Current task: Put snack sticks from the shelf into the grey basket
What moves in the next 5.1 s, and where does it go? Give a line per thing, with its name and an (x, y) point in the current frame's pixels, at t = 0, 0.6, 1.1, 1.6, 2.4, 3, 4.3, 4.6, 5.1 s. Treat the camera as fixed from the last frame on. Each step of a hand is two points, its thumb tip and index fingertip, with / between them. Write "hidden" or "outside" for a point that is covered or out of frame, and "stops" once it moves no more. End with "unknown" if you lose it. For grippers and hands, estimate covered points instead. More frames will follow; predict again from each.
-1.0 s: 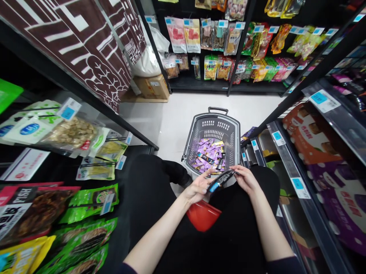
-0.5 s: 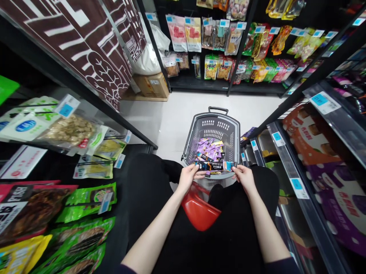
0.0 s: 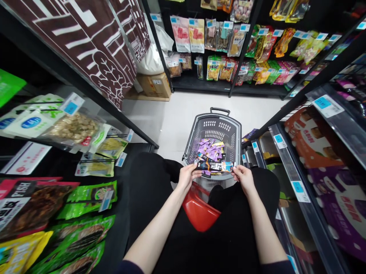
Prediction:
black and blue snack sticks: (215, 166) (208, 157) stops
black and blue snack sticks: hidden hidden hidden hidden (213, 173) (218, 174) (222, 181) (220, 186) (215, 196)
left hand: (198, 164)/(199, 166) (207, 170)/(206, 169) unknown
right hand: (232, 167)/(234, 173) (244, 167)/(242, 165) outside unknown

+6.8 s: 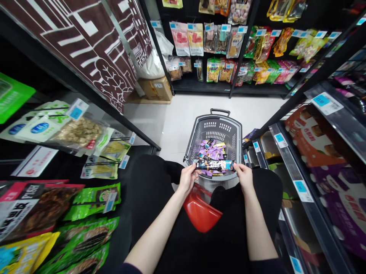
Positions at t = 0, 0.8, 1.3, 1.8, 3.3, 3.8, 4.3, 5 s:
black and blue snack sticks: hidden hidden hidden hidden hidden hidden outside (215, 174)
right hand: (234, 164)/(233, 170) (233, 164)/(232, 172) (234, 164)/(233, 169) (237, 165)/(233, 165) outside outside outside (223, 169)/(223, 169)

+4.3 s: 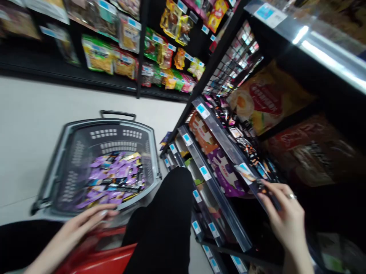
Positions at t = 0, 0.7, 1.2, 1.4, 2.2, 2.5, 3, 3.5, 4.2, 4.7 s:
black and blue snack sticks: (269, 194) (116, 210) (110, 229) (110, 223) (98, 208) (108, 215) (120, 213) (104, 254) (124, 224) (112, 196)
left hand: (108, 212)/(113, 207) (93, 232)/(98, 217) (116, 228)/(124, 224) (118, 226)/(117, 229) (60, 217)/(47, 203) (85, 231)/(84, 215) (92, 229)/(97, 217) (118, 231)/(118, 236) outside/(115, 207) (73, 211)/(80, 216)
right hand: (263, 194)/(261, 181) (124, 198)/(128, 197) (116, 214)/(119, 211) (112, 214)/(111, 213) (121, 206)/(122, 196) (136, 199)/(133, 193) (136, 192)/(137, 187) (118, 209)/(118, 206) (138, 190)/(139, 190) (140, 185)/(142, 194)

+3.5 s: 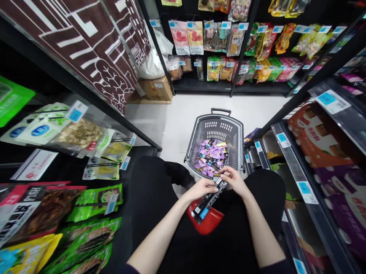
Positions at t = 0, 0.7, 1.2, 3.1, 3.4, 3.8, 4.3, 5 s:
black and blue snack sticks: (210, 199) (221, 188) (215, 165) (217, 157) hidden hidden hidden hidden
black and blue snack sticks: hidden hidden hidden hidden outside (225, 181) (220, 175) (221, 175)
left hand: (220, 191)/(218, 194) (205, 209)/(219, 174) (201, 164)/(202, 169) unknown
right hand: (220, 176)/(220, 174) (234, 169)/(233, 169) (234, 166)/(234, 173) unknown

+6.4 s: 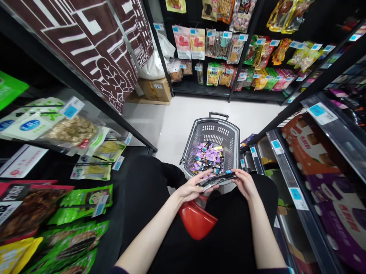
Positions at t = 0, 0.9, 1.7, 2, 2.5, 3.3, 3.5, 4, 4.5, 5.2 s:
left hand: (205, 191)/(212, 172) (200, 170)/(201, 173) unknown
right hand: (235, 172)/(232, 171) (232, 172)/(232, 178) (325, 197)/(319, 187) unknown

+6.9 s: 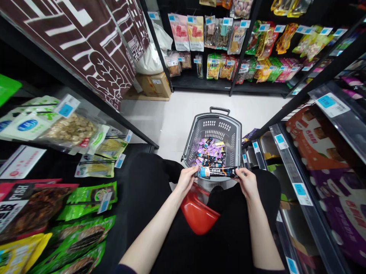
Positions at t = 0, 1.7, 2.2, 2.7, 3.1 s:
black and blue snack sticks: hidden hidden (218, 183) (216, 172) (216, 174)

